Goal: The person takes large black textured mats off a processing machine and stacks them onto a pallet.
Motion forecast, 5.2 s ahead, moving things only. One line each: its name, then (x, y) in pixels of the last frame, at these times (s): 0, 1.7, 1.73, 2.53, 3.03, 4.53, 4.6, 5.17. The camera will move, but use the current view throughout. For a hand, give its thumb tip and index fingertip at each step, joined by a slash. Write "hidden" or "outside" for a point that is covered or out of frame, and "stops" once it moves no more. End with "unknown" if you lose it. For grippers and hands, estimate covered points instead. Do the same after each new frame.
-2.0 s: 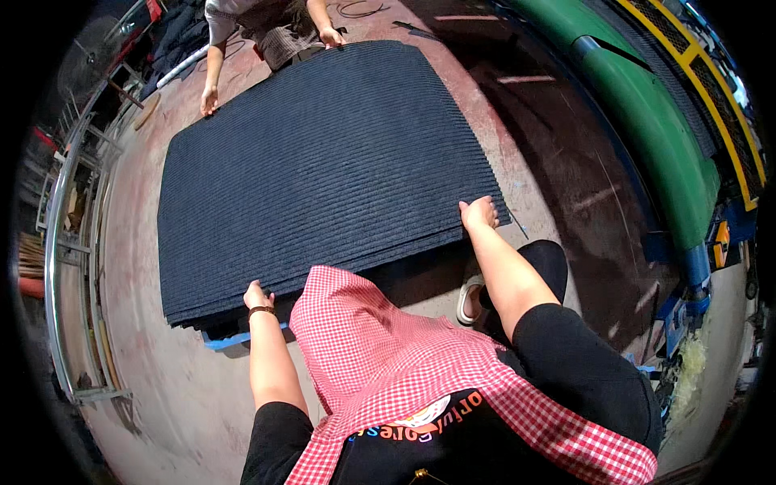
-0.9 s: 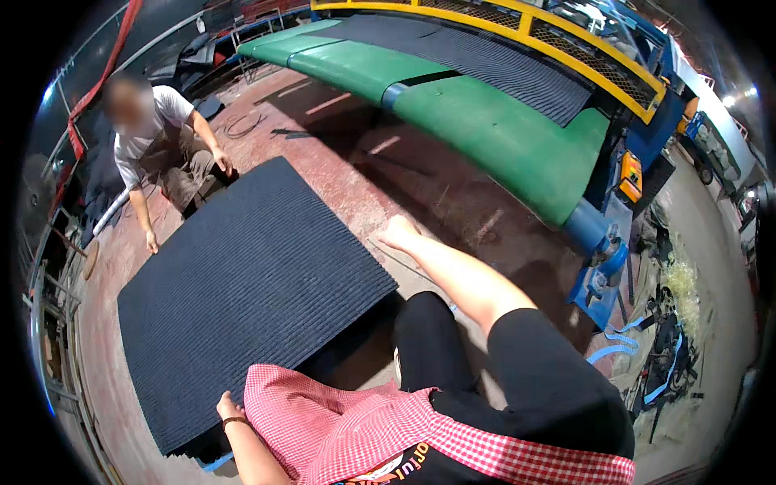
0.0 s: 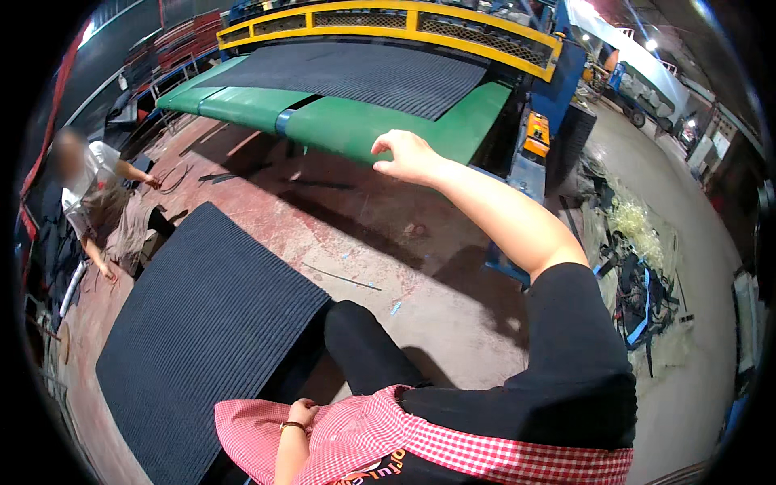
black ribbed mat: (382, 75) (340, 111) (341, 111) (317, 106) (363, 105) (178, 323) (174, 348) (179, 398)
left hand: (319, 407)/(313, 403) (319, 405)/(312, 402) (319, 404)/(312, 401) (267, 170)/(252, 171) (328, 103)/(318, 123) (96, 367)/(92, 359) (109, 402)/(103, 394) (156, 463)/(164, 467)
right hand: (379, 165)/(380, 153) (389, 178)/(359, 155) (387, 178)/(357, 159) (362, 76)/(357, 89) (441, 85)/(433, 94) (256, 340)/(232, 334) (251, 365)/(230, 357) (261, 383)/(240, 377)

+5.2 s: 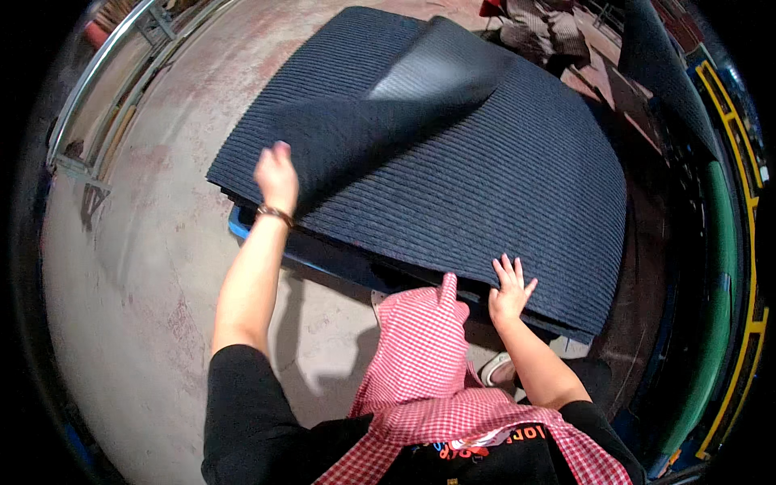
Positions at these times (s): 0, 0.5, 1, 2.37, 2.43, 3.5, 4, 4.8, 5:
black ribbed mat: (436, 176) (416, 148) (473, 166) hidden hidden hidden hidden hidden hidden
black ribbed mat: (661, 73) (661, 73) (661, 73) (496, 154) (483, 148) (502, 157) stops
black ribbed mat: hidden hidden hidden (741, 352) (741, 352) (741, 352) (741, 352) (734, 345) (732, 337)
left hand: (286, 145)/(283, 156) (206, 172)/(213, 181) (245, 177)/(225, 183) (329, 203)/(320, 201) (340, 199)/(331, 195) (483, 331)/(484, 323) (485, 340)/(485, 329) (480, 339)/(479, 329) (478, 338)/(477, 328)
right hand: (496, 291)/(496, 262) (491, 296)/(491, 263) (480, 297)/(495, 264) (586, 308)/(581, 310) (601, 301)/(595, 303) (693, 400)/(695, 394) (691, 396)/(695, 392) (686, 388)/(710, 376) (690, 387)/(712, 368)

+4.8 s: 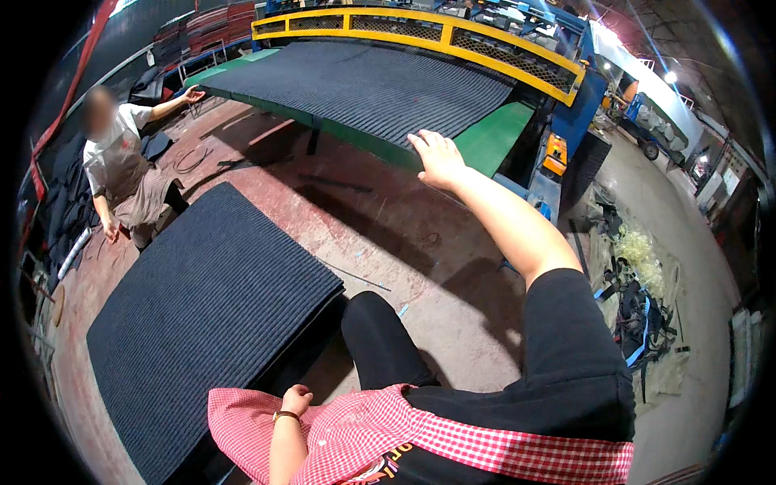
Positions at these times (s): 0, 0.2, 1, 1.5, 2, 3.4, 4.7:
black ribbed mat: (394, 92) (383, 99) (375, 113) (376, 110) (372, 100) (228, 238) (145, 390)
left hand: (310, 395)/(306, 391) (309, 397)/(305, 393) (307, 401)/(303, 398) (302, 386)/(297, 381) (294, 316)/(293, 312) (121, 253)/(117, 253) (137, 477)/(147, 482)
right hand: (421, 172)/(414, 134) (423, 164)/(401, 133) (375, 172)/(367, 161) (332, 151)/(332, 146) (373, 76)/(367, 87) (295, 267)/(261, 257) (295, 322)/(274, 316)

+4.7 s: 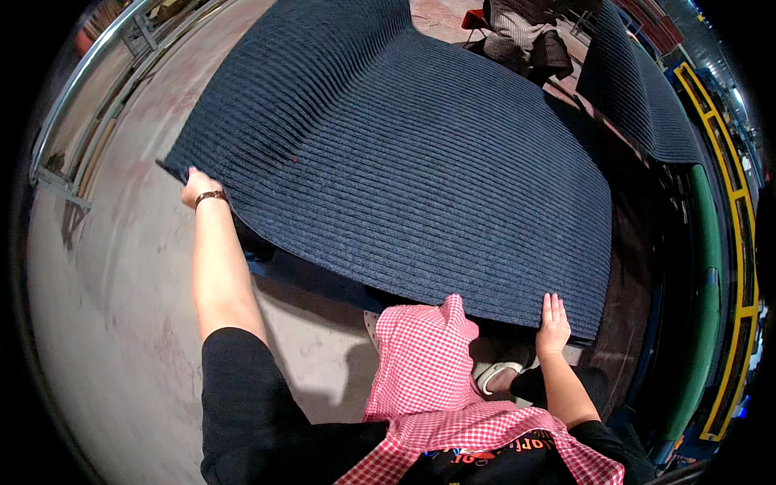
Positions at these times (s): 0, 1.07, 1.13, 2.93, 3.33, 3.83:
black ribbed mat: (633, 97) (485, 200) (491, 202) (475, 187) (571, 242) (571, 242)
left hand: (200, 164)/(203, 178) (261, 219)/(270, 220) (261, 221)/(265, 221) (321, 230)/(305, 220) (467, 247)/(472, 232) (479, 298)/(482, 291)
right hand: (550, 320)/(550, 297) (532, 337)/(538, 330) (537, 336)/(543, 326) (557, 327)/(555, 333) (582, 404)/(579, 404) (466, 470)/(462, 471)

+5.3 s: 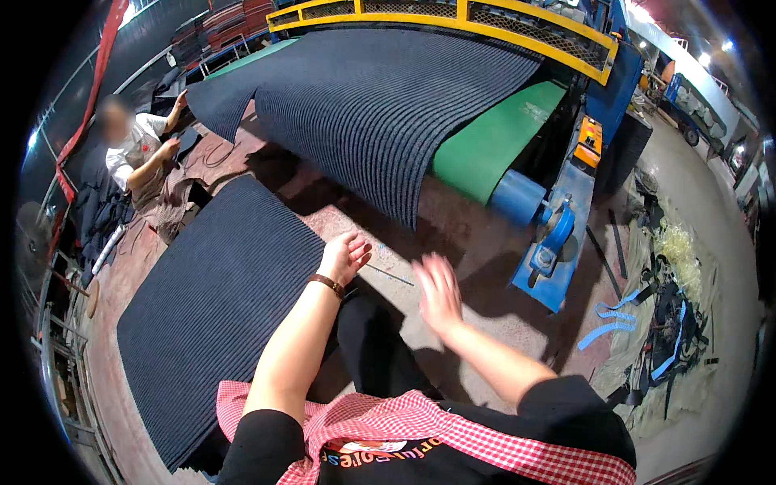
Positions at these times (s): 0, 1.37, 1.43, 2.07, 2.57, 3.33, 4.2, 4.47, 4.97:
black ribbed mat: (382, 109) (410, 83) (414, 86) (292, 162) (213, 318) (183, 355) hidden hidden hidden
black ribbed mat: (242, 87) (242, 87) (242, 87) (242, 87) (242, 87) (242, 87) (242, 87) (182, 312) (185, 308)
left hand: (352, 233)/(355, 237) (379, 66)/(367, 89) (381, 72)/(370, 90) (185, 187)/(178, 182) (165, 405)/(148, 387) (157, 446)/(166, 451) (210, 428)/(209, 430) (204, 413)/(206, 414) (205, 412)/(213, 415)
right hand: (427, 294)/(420, 274) (442, 89)/(438, 103) (432, 91)/(430, 107) (414, 162)/(383, 150) (267, 354)/(254, 346) (304, 326)/(278, 319) (312, 338)/(304, 315) (293, 303)/(299, 308) (328, 289)/(329, 291)

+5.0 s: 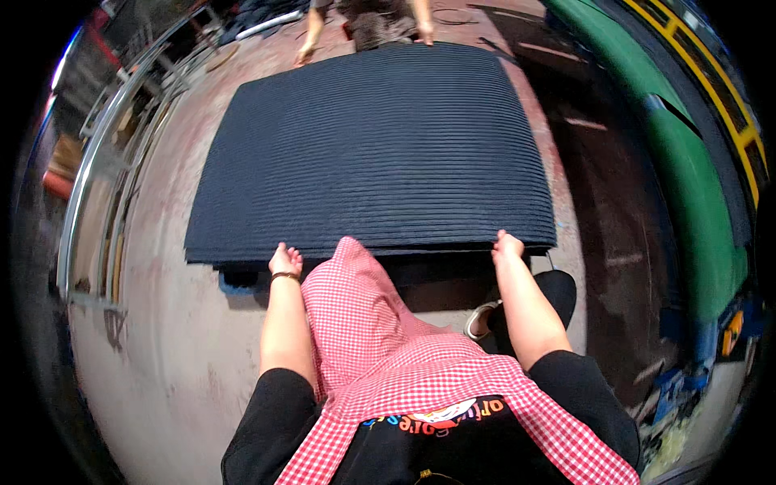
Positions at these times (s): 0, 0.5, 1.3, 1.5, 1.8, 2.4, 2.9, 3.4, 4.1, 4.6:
black ribbed mat: (370, 152) (353, 165) (402, 157) stops
black ribbed mat: hidden hidden (741, 194) (741, 194) (741, 194) (727, 183) (708, 173) (709, 188) (729, 202) (716, 144)
left hand: (276, 245)/(282, 252) (292, 238)/(293, 241) (423, 288)/(420, 279) (421, 296)/(420, 284) (422, 298)/(421, 286) (422, 298)/(420, 286) (421, 300)/(420, 289) (415, 302)/(414, 291) (411, 292)/(410, 282) (624, 177)/(618, 166)
right hand: (495, 229)/(495, 232) (511, 232)/(510, 235) (673, 234)/(672, 230) (703, 254)/(702, 251) (709, 265)/(709, 260) (692, 260)/(717, 234) (689, 243)/(689, 215) (660, 242)/(659, 216) (689, 171)/(674, 169) (753, 204)/(747, 198)

